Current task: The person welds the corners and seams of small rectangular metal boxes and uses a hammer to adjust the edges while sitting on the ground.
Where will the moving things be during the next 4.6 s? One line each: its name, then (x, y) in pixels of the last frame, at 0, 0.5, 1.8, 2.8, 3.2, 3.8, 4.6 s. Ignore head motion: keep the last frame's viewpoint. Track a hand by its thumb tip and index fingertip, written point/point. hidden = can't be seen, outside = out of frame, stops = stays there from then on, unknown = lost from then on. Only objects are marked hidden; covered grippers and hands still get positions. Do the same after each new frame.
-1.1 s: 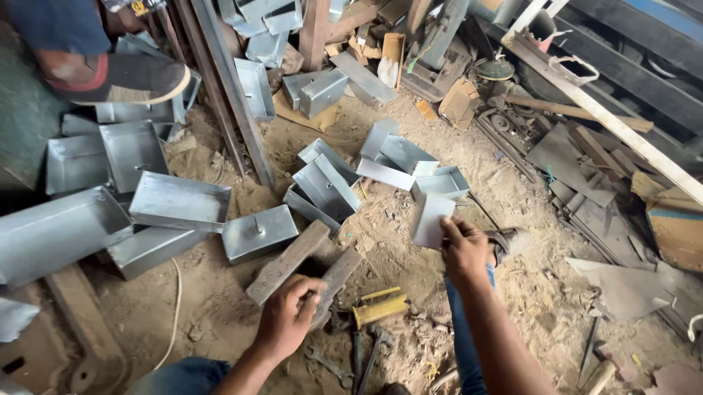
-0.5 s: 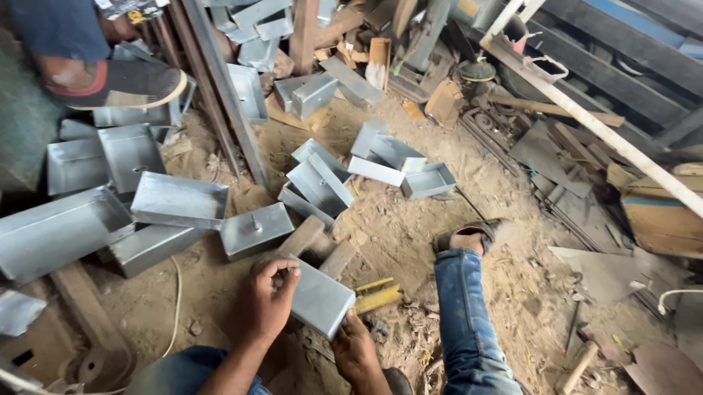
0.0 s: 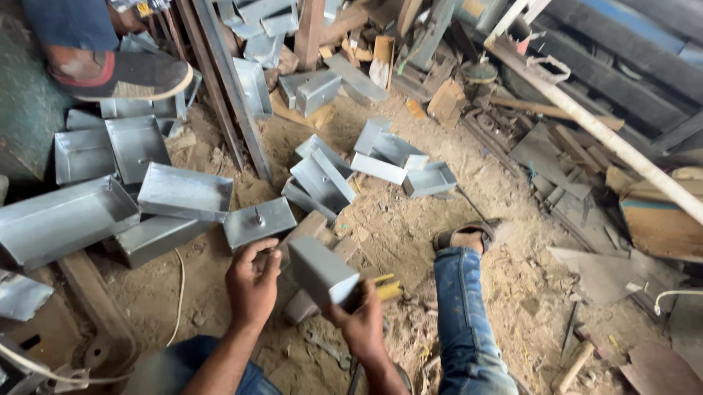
left hand: (277, 255)/(274, 245) (262, 250)/(263, 238) (306, 294)/(308, 269) outside outside (352, 350)/(348, 336) (340, 371)/(338, 356)
right hand: (331, 306)/(345, 279) (340, 304)/(338, 288) (362, 362)/(362, 356) (356, 362)/(353, 356) (351, 366)/(349, 359) (376, 375)/(379, 358) (331, 356)/(329, 338)

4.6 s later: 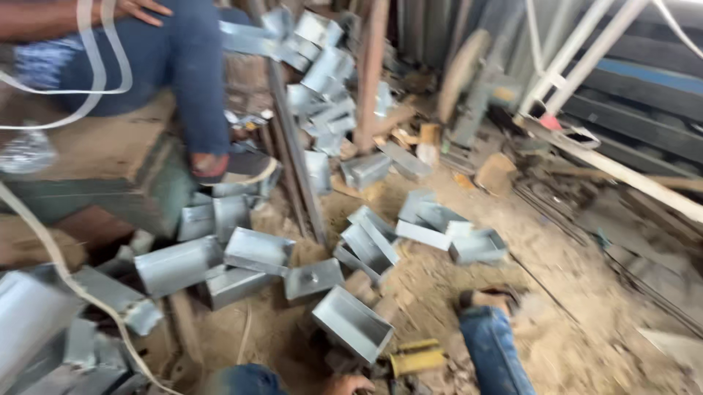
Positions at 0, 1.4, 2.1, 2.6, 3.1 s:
left hand: (381, 392)/(381, 380) (377, 390)/(373, 381) (375, 394)/(372, 389) (367, 391)/(370, 391) (372, 393)/(372, 383)
right hand: (376, 382)/(375, 366) outside/(380, 389) (381, 394)/(386, 394) outside/(384, 394) outside

